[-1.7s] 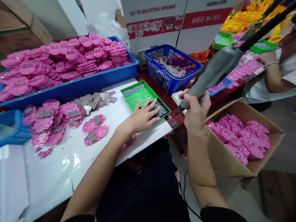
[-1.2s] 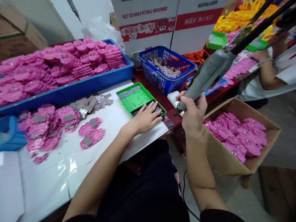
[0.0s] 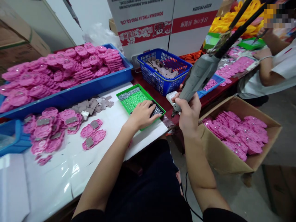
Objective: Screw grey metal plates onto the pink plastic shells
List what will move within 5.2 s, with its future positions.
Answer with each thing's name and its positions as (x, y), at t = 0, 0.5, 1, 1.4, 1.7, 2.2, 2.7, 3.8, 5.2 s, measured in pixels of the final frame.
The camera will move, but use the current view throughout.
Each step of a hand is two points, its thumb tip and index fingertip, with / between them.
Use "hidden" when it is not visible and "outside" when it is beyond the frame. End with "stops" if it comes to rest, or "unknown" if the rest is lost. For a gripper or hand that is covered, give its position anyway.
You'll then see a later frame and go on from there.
grey electric screwdriver: (198, 76) (199, 77) (199, 76) (198, 76) (198, 75) (201, 77) (200, 76) (208, 58) (187, 72)
pink plastic shell with grey plate: (128, 144) (128, 144) (128, 144) (128, 144) (128, 144) (128, 144) (128, 144) (119, 145) (81, 159)
left hand: (161, 114)/(156, 107) (157, 112)/(155, 108) (156, 112)/(156, 107) (156, 112)/(155, 107) (155, 112)/(155, 107) (154, 110)/(155, 107) (154, 111)/(155, 106) (121, 150)/(115, 137) (99, 172)/(99, 172)
right hand: (177, 97)/(180, 94) (176, 98)/(180, 92) (177, 98)/(180, 92) (176, 98)/(178, 92) (175, 98)/(179, 92) (178, 99)/(181, 91) (177, 98)/(180, 91) (185, 82)/(190, 76) (147, 148)/(144, 146)

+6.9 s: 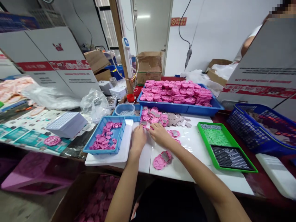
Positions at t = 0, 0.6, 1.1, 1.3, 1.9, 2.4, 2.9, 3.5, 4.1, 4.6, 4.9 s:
pink plastic shell with grey plate: (163, 160) (163, 160) (163, 160) (163, 160) (163, 160) (163, 160) (163, 160) (159, 165) (167, 171) (174, 188) (174, 191)
left hand: (143, 131)/(144, 126) (147, 137)/(150, 134) (148, 139)/(149, 133) (149, 139)/(150, 132) (150, 139)/(152, 136) (151, 139)/(154, 139) (163, 161)/(165, 154) (158, 167)/(156, 162) (167, 163)/(167, 163) (180, 180)/(182, 175) (181, 184)/(180, 190)
right hand: (152, 133)/(149, 132) (152, 132)/(149, 128) (153, 131)/(151, 128) (152, 131)/(150, 131) (155, 134)/(153, 133) (155, 134)/(153, 134) (164, 158)/(161, 158) (177, 154)/(177, 154) (178, 168)/(178, 165) (180, 173)/(177, 174) (181, 175)/(179, 179)

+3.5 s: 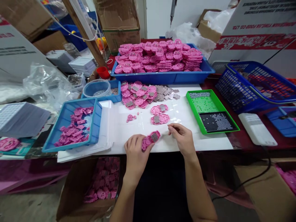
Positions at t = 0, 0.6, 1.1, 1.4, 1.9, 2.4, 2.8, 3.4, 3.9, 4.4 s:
pink plastic shell with grey plate: (151, 140) (159, 146) (167, 159) (167, 161) (163, 163) (151, 164) (136, 152) (132, 147) (138, 142) (154, 141)
small pink plastic clip: hidden hidden hidden hidden hidden hidden hidden hidden (135, 122) (154, 134)
left hand: (150, 142)/(147, 138) (158, 138)/(158, 138) (172, 150)/(174, 145) (173, 154)/(173, 158) (170, 153)/(170, 162) (156, 150)/(157, 159) (135, 135)/(142, 141) (127, 131)/(135, 135) (135, 131)/(143, 133) (151, 134)/(158, 137)
right hand: (168, 127)/(168, 127) (170, 140)/(170, 137) (172, 145)/(169, 146) (173, 146)/(172, 150) (167, 147)/(168, 152) (153, 147)/(159, 151) (118, 130)/(130, 131) (82, 121)/(84, 122) (137, 124)/(133, 122) (159, 140)/(152, 133)

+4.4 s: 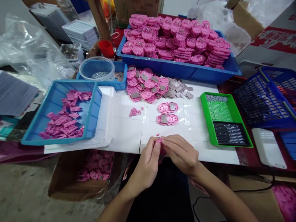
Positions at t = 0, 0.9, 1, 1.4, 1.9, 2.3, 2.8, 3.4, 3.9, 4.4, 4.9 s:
pink plastic shell with grey plate: (160, 148) (154, 152) (154, 152) (155, 155) (159, 156) (162, 156) (164, 158) (165, 159) (168, 155) (171, 151) (164, 144)
small pink plastic clip: (162, 141) (175, 130) (177, 130) (178, 131) (179, 133) (179, 133) (177, 134) (168, 144) (170, 143) (177, 148) (168, 142)
left hand: (159, 140)/(165, 143) (154, 141)/(157, 142) (155, 142)/(158, 143) (157, 143)/(159, 145) (164, 152)/(161, 156) (164, 154)/(165, 158) (168, 141)/(164, 147) (165, 139)/(165, 146) (167, 144)/(169, 145) (171, 151)/(175, 147) (162, 144)/(168, 139)
right hand: (165, 147)/(161, 140) (180, 135)/(175, 127) (178, 135)/(175, 126) (172, 138)/(167, 135) (166, 150)/(157, 149) (170, 153)/(162, 154) (181, 137)/(175, 134) (171, 151)/(170, 146) (173, 151)/(172, 145) (177, 152)/(180, 152) (170, 144)/(165, 135)

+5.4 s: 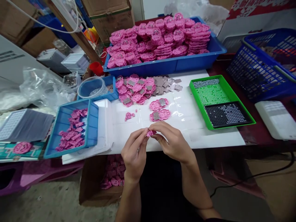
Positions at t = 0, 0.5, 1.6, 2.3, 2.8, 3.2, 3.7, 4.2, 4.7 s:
pink plastic shell with grey plate: (149, 134) (147, 140) (188, 121) (188, 118) stops
pink plastic shell with grey plate: (160, 115) (160, 115) (161, 115) (138, 136) (136, 141) (140, 141) (143, 133) (164, 156) (167, 158)
small pink plastic clip: (151, 133) (147, 138) hidden hidden hidden hidden hidden hidden hidden
left hand: (147, 136)/(149, 128) (141, 140)/(144, 138) (161, 121)/(159, 111) (132, 136)/(129, 127) (129, 135)/(130, 129) (134, 134)/(135, 129) (135, 134)/(124, 133) (169, 149)/(167, 135) (173, 153)/(173, 150)
right hand: (153, 134)/(148, 131) (148, 142)/(145, 136) (194, 112)/(190, 110) (143, 135)/(143, 134) (135, 109)/(137, 111) (140, 123)/(139, 124) (159, 129)/(159, 126) (169, 140)/(167, 139) (171, 145)/(168, 147)

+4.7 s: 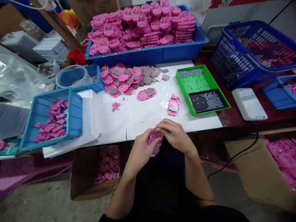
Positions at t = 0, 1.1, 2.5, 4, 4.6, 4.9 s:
pink plastic shell with grey plate: (155, 142) (150, 147) (147, 126) (134, 141) (137, 135) (140, 129)
small pink plastic clip: hidden hidden hidden hidden (129, 96) (140, 105)
left hand: (161, 136)/(160, 134) (153, 137)/(157, 141) (145, 114)/(141, 111) (127, 132)/(128, 126) (131, 126)/(132, 118) (136, 121)/(134, 114)
right hand: (158, 128)/(155, 131) (150, 134)/(149, 133) (153, 83)/(152, 83) (59, 120)/(59, 120) (126, 95)/(124, 93) (140, 106)/(139, 106)

